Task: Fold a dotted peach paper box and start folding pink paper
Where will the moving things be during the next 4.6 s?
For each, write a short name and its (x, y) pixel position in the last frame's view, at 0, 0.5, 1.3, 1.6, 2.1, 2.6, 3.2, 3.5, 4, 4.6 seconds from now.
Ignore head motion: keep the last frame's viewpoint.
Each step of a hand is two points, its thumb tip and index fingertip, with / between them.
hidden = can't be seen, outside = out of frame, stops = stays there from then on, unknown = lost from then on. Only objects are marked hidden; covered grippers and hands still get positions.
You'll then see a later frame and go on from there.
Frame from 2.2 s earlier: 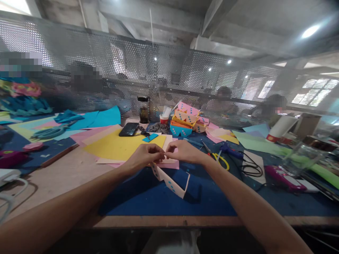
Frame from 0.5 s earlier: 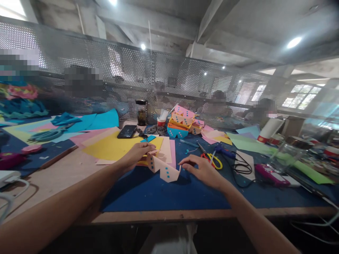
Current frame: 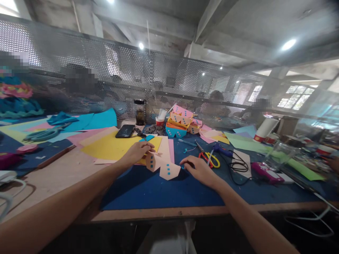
folded peach paper piece with blue dots: (163, 167) (163, 169) (164, 168) (164, 169) (166, 166) (167, 166) (166, 167) (166, 166) (168, 160) (170, 157)
left hand: (154, 148)/(154, 149) (151, 150)/(153, 150) (146, 158)/(152, 153) (147, 158)/(153, 154) (147, 156)/(153, 155) (145, 154)/(150, 154) (146, 154)/(151, 154) stops
right hand: (186, 164)/(181, 165) (184, 161)/(180, 163) (183, 163)/(180, 168) (182, 167)/(181, 170) (184, 161)/(183, 164) (186, 158)/(184, 162) (184, 162)/(182, 165) (183, 161)/(182, 164) (187, 156)/(185, 161) (188, 154)/(187, 158)

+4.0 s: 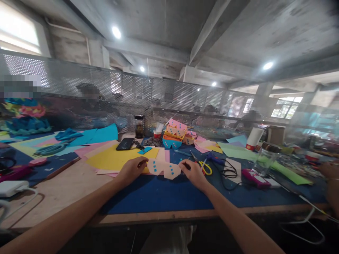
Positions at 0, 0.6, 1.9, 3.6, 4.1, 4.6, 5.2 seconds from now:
folded peach paper piece with blue dots: (164, 169) (165, 166) (166, 165) hidden hidden hidden (177, 125)
left hand: (146, 163)/(149, 162) (146, 163)/(149, 163) (146, 164)/(149, 164) (146, 167)/(149, 171) stops

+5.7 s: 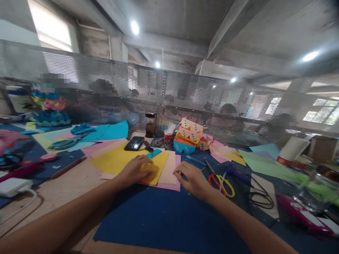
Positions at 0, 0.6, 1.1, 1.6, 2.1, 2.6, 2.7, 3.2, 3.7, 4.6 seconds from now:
pink paper sheet: (174, 186) (174, 186) (174, 186) (174, 186) (174, 186) (174, 186) (174, 186) (174, 186) (174, 186) (166, 183)
left hand: (152, 171)/(153, 165) (155, 172)/(154, 175) (147, 160)/(148, 158) (155, 176)/(159, 174) (154, 169)/(157, 168) (156, 170)/(158, 169) (155, 171)/(159, 170) (154, 170)/(158, 169) (152, 169)/(158, 170) (153, 176)/(159, 173)
right hand: (176, 174)/(174, 176) (178, 175)/(177, 176) (173, 184)/(174, 177) (175, 174)/(175, 175) (175, 176)/(177, 174) (174, 180)/(175, 179) (174, 177)/(175, 177) (175, 176)/(176, 173) (174, 181)/(174, 179) (174, 185)/(174, 181)

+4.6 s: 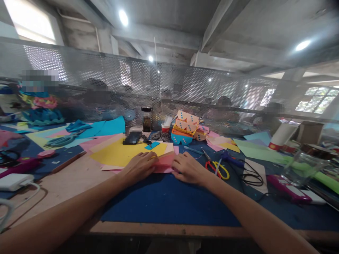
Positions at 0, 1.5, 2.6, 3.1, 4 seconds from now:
pink paper sheet: (164, 167) (158, 165) (166, 167) (189, 166) (163, 157)
left hand: (153, 165)/(158, 163) (139, 159)/(150, 155) (144, 160)/(150, 156) (143, 165)/(151, 157) (153, 157)/(159, 160)
right hand: (173, 172)/(173, 168) (177, 161)/(172, 161) (218, 147)/(212, 146) (212, 123)/(212, 125) (198, 135)/(193, 131)

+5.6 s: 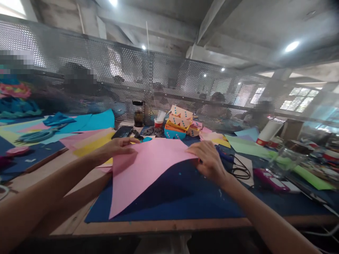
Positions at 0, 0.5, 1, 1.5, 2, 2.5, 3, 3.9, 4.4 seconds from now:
pink paper sheet: (148, 166) (142, 179) (140, 166) (143, 162) (140, 177) stops
left hand: (138, 149)/(141, 142) (147, 153)/(146, 154) (158, 187)/(159, 190) (158, 175)/(154, 181) (125, 134)/(121, 130) (125, 131)/(121, 128) unknown
right hand: (191, 155)/(185, 151) (177, 180)/(171, 182) (174, 187)/(171, 184) (172, 192)/(175, 190) (171, 196)/(174, 190) (172, 195)/(174, 189) (172, 198)/(174, 190) (172, 194)/(173, 189) (172, 195)/(174, 189)

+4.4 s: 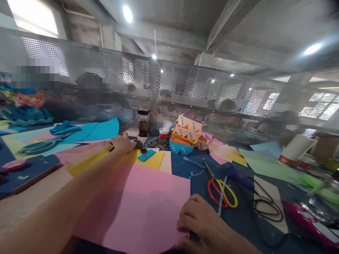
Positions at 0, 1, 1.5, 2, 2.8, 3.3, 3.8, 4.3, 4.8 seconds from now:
pink paper sheet: (139, 207) (139, 207) (139, 207) (139, 207) (136, 191) (139, 192) (139, 192) (136, 192) (134, 193)
right hand: (175, 249)/(178, 231) (175, 245)/(178, 232) (175, 247)/(178, 232) (176, 246)/(178, 233) (177, 238)/(181, 239) (183, 225)/(186, 229) (178, 236)/(184, 231) (182, 216)/(186, 219) (222, 182)/(227, 186)

